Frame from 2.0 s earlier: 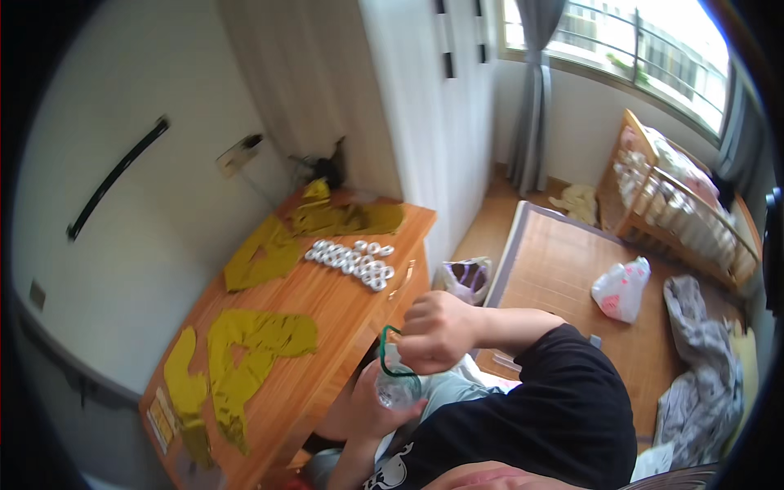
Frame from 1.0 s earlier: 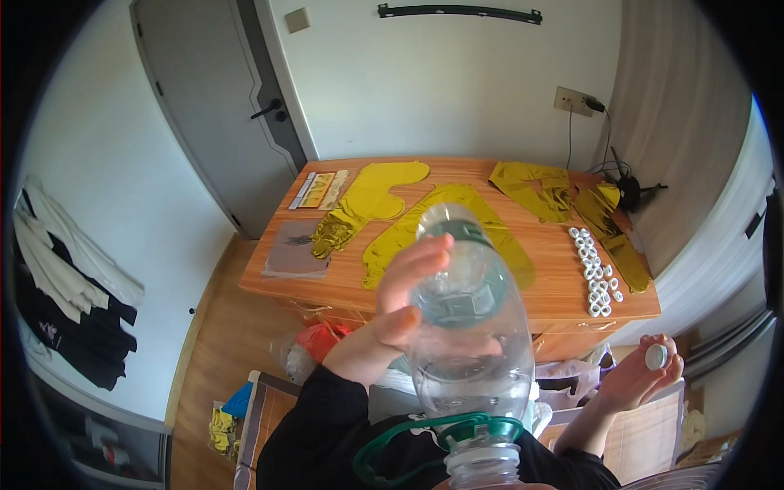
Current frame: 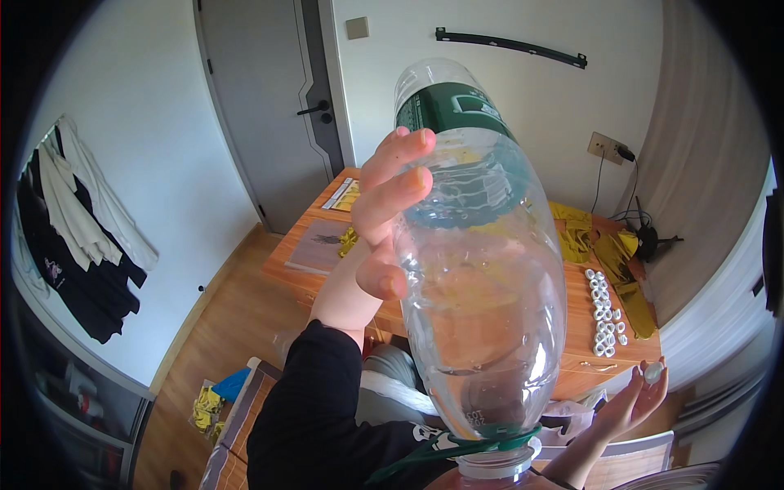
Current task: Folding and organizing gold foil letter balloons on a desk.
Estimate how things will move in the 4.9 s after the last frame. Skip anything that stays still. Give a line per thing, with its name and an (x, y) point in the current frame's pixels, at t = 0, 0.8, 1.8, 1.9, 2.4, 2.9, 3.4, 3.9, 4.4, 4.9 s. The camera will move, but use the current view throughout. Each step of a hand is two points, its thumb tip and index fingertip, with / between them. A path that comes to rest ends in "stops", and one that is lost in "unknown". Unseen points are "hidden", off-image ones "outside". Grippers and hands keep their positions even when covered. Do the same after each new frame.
clear plastic water bottle with green label and handle: (478, 263) (484, 301) (501, 379) (499, 381) (486, 397) (499, 385) (519, 395) (606, 421) (632, 469) (601, 466)
white bottle cap: (653, 371) (644, 371) (561, 383) (557, 384) (534, 393) (542, 380) (559, 397) (647, 437) (637, 445) (628, 453)
left hand: (418, 300)/(402, 231) (405, 285)/(444, 211) (485, 405)/(503, 351) (482, 404)/(499, 352) (464, 417)/(491, 375) (478, 410)/(497, 364) (498, 416)/(524, 373) (500, 430)/(521, 403) (399, 400)/(405, 383) (397, 404)/(400, 391)
right hand: (643, 377)/(662, 366) (637, 378)/(656, 365) (544, 403)/(562, 376) (544, 402)/(560, 376) (526, 396)/(535, 387) (532, 383)/(548, 380) (543, 391)/(562, 393) (644, 426)/(652, 430) (661, 460)/(669, 470) (652, 425)/(665, 422)

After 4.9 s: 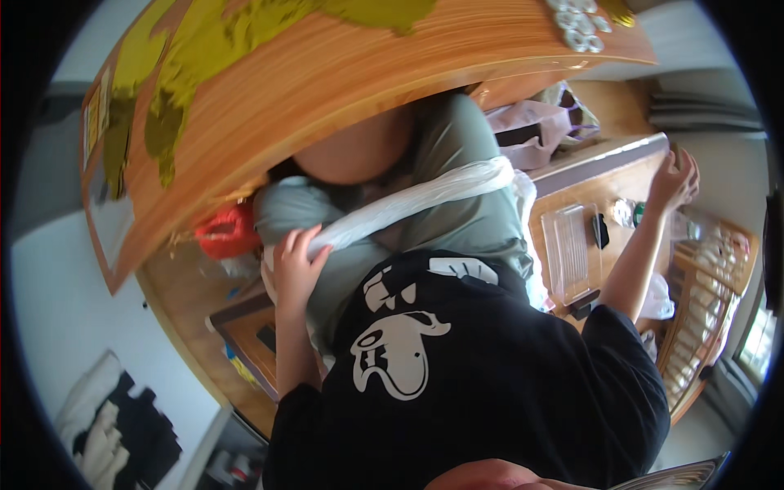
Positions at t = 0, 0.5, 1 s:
white bottle cap: (686, 239) (676, 252) (676, 252)
left hand: (329, 249)/(319, 232) (393, 237)/(400, 232) (371, 219)/(363, 200)
right hand: (669, 150)/(685, 150) (410, 191)/(406, 185) (399, 205)/(397, 202)

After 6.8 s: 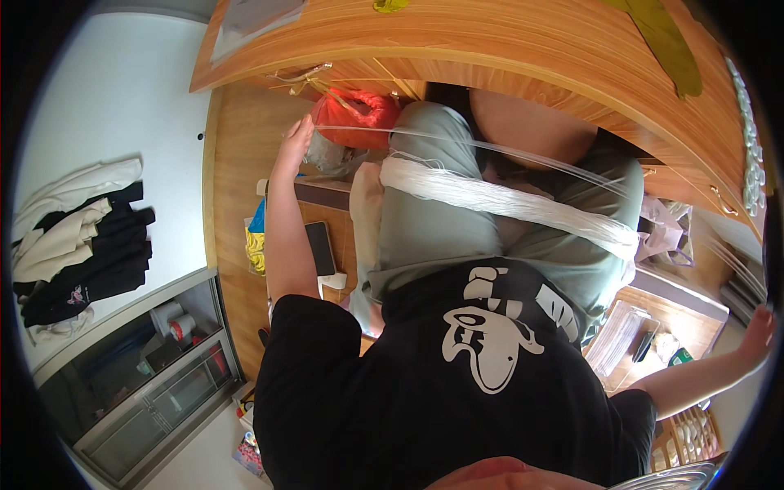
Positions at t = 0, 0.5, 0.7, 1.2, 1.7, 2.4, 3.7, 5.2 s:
length of white string: (490, 146) (489, 148) (477, 146) (478, 158) (542, 194) (528, 170) (531, 197) (533, 191)
left hand: (317, 112)/(317, 128) (324, 129)/(316, 145) (336, 122)/(326, 137) (362, 161)/(350, 138) (537, 215)/(537, 196) (525, 159)/(535, 164) (511, 169)/(528, 203) (512, 179)/(525, 197)

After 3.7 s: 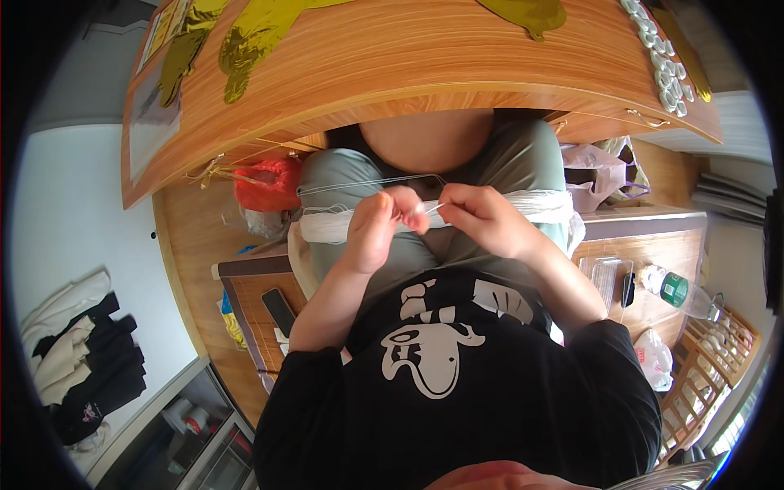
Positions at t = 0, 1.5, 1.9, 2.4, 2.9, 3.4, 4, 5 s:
left hand: (387, 194)/(422, 216) (390, 203)/(425, 208) (396, 208)/(421, 218) (406, 216)/(422, 215) (397, 213)/(422, 219) (388, 206)/(419, 221) (414, 204)/(423, 213) (452, 253)/(460, 251)
right hand: (444, 213)/(450, 221) (446, 237)/(444, 236) (438, 236)/(438, 236) (441, 230)/(435, 230) (435, 233)/(433, 236) (432, 228)/(428, 231) (435, 224)/(437, 216) (452, 245)/(458, 237)

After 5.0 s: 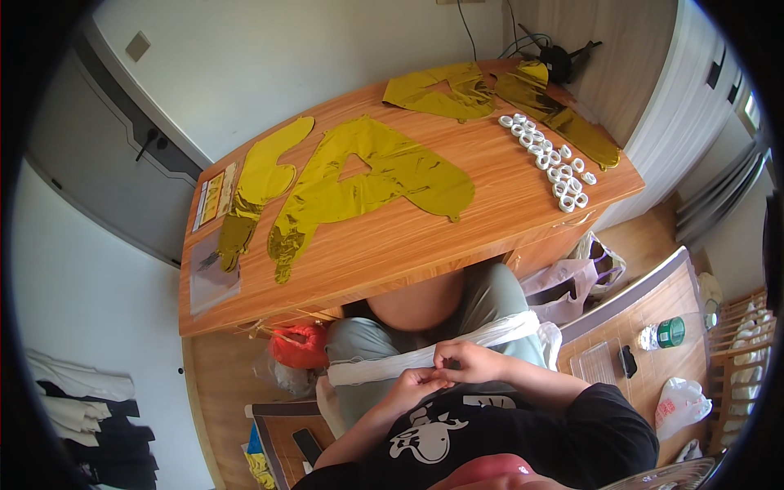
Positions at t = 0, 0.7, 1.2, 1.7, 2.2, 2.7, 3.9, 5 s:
length of white string: hidden (441, 366) (524, 285) (593, 194) stops
gold foil letter balloon: (258, 184) (258, 184) (258, 184) (258, 184) (258, 184) (258, 184) (255, 183) (326, 82)
left hand: (443, 381)/(450, 380) (435, 372)/(432, 367) (438, 349)/(436, 330) (406, 317)/(405, 311) (352, 308)/(353, 306) (330, 316)/(333, 314) (247, 253)/(225, 252) (243, 256)/(234, 257)
right hand: (439, 374)/(443, 367) (446, 368)/(445, 362) (522, 289)/(521, 285) (594, 195)/(597, 194) (574, 150)/(563, 144) (566, 139)/(565, 127) (240, 242)/(238, 235) (340, 33)/(345, 42)

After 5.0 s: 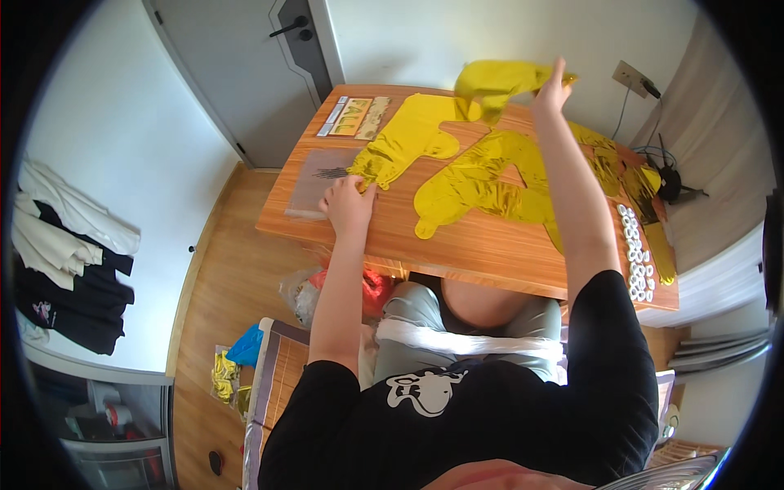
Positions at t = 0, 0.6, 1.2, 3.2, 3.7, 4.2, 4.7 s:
gold foil letter balloon: (502, 83) (551, 91) (578, 148) (514, 195) (512, 198) (515, 204) (517, 206)
small orange tool: hidden (651, 130) (570, 198) (529, 242) (540, 244) (544, 255) (545, 252)
left hand: (369, 188)/(356, 183) (374, 182)/(362, 181) (365, 178)/(350, 173) (480, 224)/(471, 184) (470, 425)/(557, 449) outside (359, 444)/(357, 411)
right hand: (556, 67)/(549, 72) (622, 101)/(621, 105) (565, 200)/(563, 190) (519, 249)/(524, 226) (533, 246)/(540, 229) (536, 258)/(545, 238) (536, 258)/(542, 240)

